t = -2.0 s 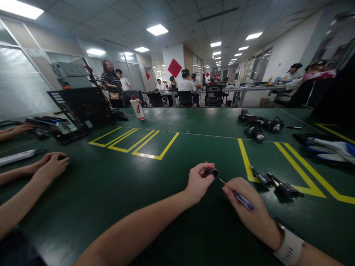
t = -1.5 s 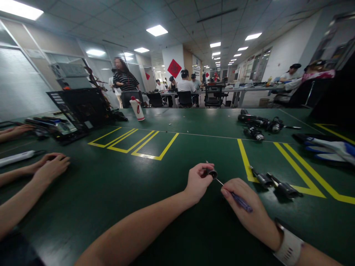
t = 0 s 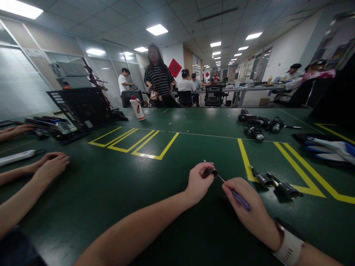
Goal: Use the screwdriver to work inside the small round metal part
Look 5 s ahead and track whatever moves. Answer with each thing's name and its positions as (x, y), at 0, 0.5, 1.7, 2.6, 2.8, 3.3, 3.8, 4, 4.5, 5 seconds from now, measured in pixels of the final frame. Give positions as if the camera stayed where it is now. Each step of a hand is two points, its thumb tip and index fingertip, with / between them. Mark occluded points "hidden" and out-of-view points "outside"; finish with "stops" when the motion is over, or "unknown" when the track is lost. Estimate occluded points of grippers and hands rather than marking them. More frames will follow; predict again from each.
purple-handled screwdriver: (235, 193) (233, 194) (231, 196) (231, 196) (239, 193) (243, 185) (242, 185) (245, 184) (240, 188) (236, 186)
left hand: (215, 176)/(215, 169) (215, 176)/(214, 170) (214, 175)/(214, 170) (215, 176)/(215, 171) (213, 175)/(214, 170) (214, 174)/(213, 162) stops
right hand: (225, 190)/(221, 190) (225, 192)/(220, 191) (224, 194)/(218, 192) (224, 194)/(218, 193) (229, 187)/(228, 193) (235, 172)/(240, 186) (233, 175)/(239, 191) (237, 172)/(240, 185) (229, 178)/(234, 195) (230, 184)/(224, 185)

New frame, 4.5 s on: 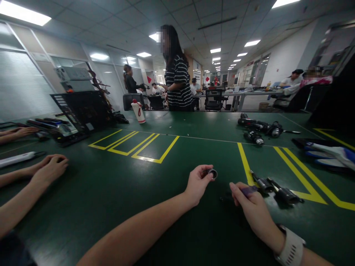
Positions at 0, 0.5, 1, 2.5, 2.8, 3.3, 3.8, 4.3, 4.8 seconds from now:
purple-handled screwdriver: (240, 193) (236, 191) (233, 192) (235, 195) (233, 188) (240, 188) (236, 198) (237, 193) (236, 191)
left hand: (213, 175)/(213, 167) (212, 177)/(212, 166) (212, 176)/(215, 171) (221, 188)/(221, 169) (222, 188)/(221, 170) (217, 186)/(211, 177) (216, 184)/(213, 184) (218, 181)/(213, 181) (217, 180)/(213, 182)
right hand: (229, 183)/(234, 201) (230, 189)/(224, 190) (226, 192)/(220, 189) (226, 195)/(219, 190) (225, 192)/(220, 182) (237, 185)/(229, 183) (228, 196)/(227, 199) (230, 190)/(228, 192) (230, 189)/(230, 191)

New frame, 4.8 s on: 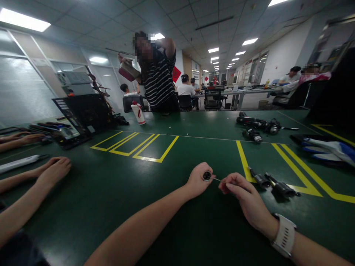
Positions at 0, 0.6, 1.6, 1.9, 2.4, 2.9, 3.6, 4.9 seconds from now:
left hand: (215, 177)/(211, 178) (214, 176)/(211, 178) (214, 177)/(212, 178) (213, 179)/(213, 180) (215, 180)/(212, 180) (215, 179)/(211, 180) (214, 180)/(211, 181) (217, 183)/(213, 181)
right hand: (227, 183)/(226, 186) (226, 182)/(225, 184) (228, 184)/(226, 185) (224, 189)/(222, 190) (226, 185)/(224, 187) (226, 184)/(224, 186) (224, 188)/(222, 191) (227, 189)/(224, 192)

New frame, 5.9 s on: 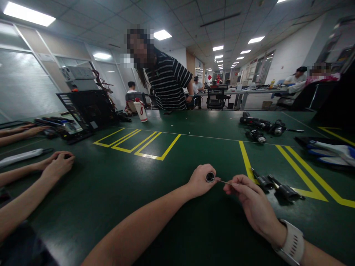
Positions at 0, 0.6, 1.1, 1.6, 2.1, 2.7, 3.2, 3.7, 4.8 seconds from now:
purple-handled screwdriver: (236, 186) (236, 186) (235, 188) (234, 185) (236, 181) (248, 176) (261, 168) (259, 166) (231, 188)
round metal hole saw bit: (210, 177) (209, 176) (210, 179) (209, 177) (202, 169) (202, 164) (237, 189) (249, 186) (246, 184)
round metal hole saw bit: (263, 182) (263, 182) (263, 182) (263, 182) (263, 182) hidden hidden hidden (213, 195)
left hand: (220, 180)/(214, 179) (220, 180)/(214, 179) (217, 182)/(214, 181) (221, 182)/(213, 180) (214, 168)/(207, 169) (216, 166)/(206, 162) (253, 204)/(241, 190) (261, 201)/(248, 175) (218, 207)/(225, 192)
right hand: (232, 182)/(231, 185) (234, 181)/(233, 184) (231, 183)/(229, 187) (232, 181)/(231, 183) (239, 180)/(240, 183) (240, 176)/(240, 176) (262, 179)/(254, 176) (259, 170)/(255, 168) (223, 189)/(221, 189)

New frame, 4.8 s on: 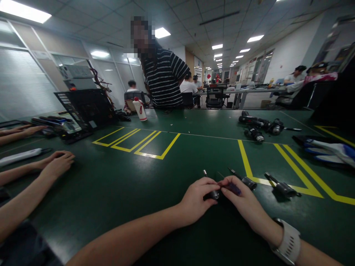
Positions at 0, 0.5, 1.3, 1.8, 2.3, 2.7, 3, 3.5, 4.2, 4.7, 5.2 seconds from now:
purple-handled screwdriver: (230, 185) (234, 182) (221, 202) (231, 188) (237, 188) (238, 190) (233, 190) (238, 183) (234, 189) stops
round metal hole saw bit: (212, 192) (210, 183) (200, 174) (207, 178) (201, 175) (202, 175) (202, 176) (202, 176) (201, 175) (202, 176) (204, 177)
left hand: (218, 204)/(225, 189) (213, 191)/(217, 179) (200, 171)/(201, 167) (208, 188)/(217, 183) (203, 179)/(208, 173) (200, 173)/(203, 166) (201, 174)/(204, 167) (201, 174)/(204, 168) (202, 177)/(203, 167) (202, 179)/(204, 168) (205, 180)/(206, 170)
right hand: (223, 187)/(221, 187) (227, 181)/(222, 180) (220, 207)/(212, 204) (226, 191)/(220, 186) (229, 183)/(224, 187) (228, 182)/(225, 194) (223, 183)/(221, 197) (228, 177)/(225, 188) (224, 184)/(220, 190) (222, 186)/(221, 196) (222, 184)/(220, 192)

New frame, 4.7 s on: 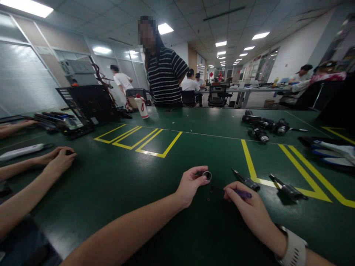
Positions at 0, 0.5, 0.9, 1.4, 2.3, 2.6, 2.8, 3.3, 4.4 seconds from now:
purple-handled screwdriver: (236, 192) (238, 190) (237, 189) (235, 196) (227, 203) stops
left hand: (206, 178)/(208, 167) (208, 180)/(210, 170) (206, 177)/(208, 167) (209, 186)/(211, 170) (208, 184)/(210, 174) stops
right hand: (227, 187)/(225, 197) (227, 185)/(225, 193) (227, 184)/(224, 189) (226, 193)/(222, 194) (222, 204)/(215, 201) (222, 204)/(216, 201) (221, 205)/(213, 199) stops

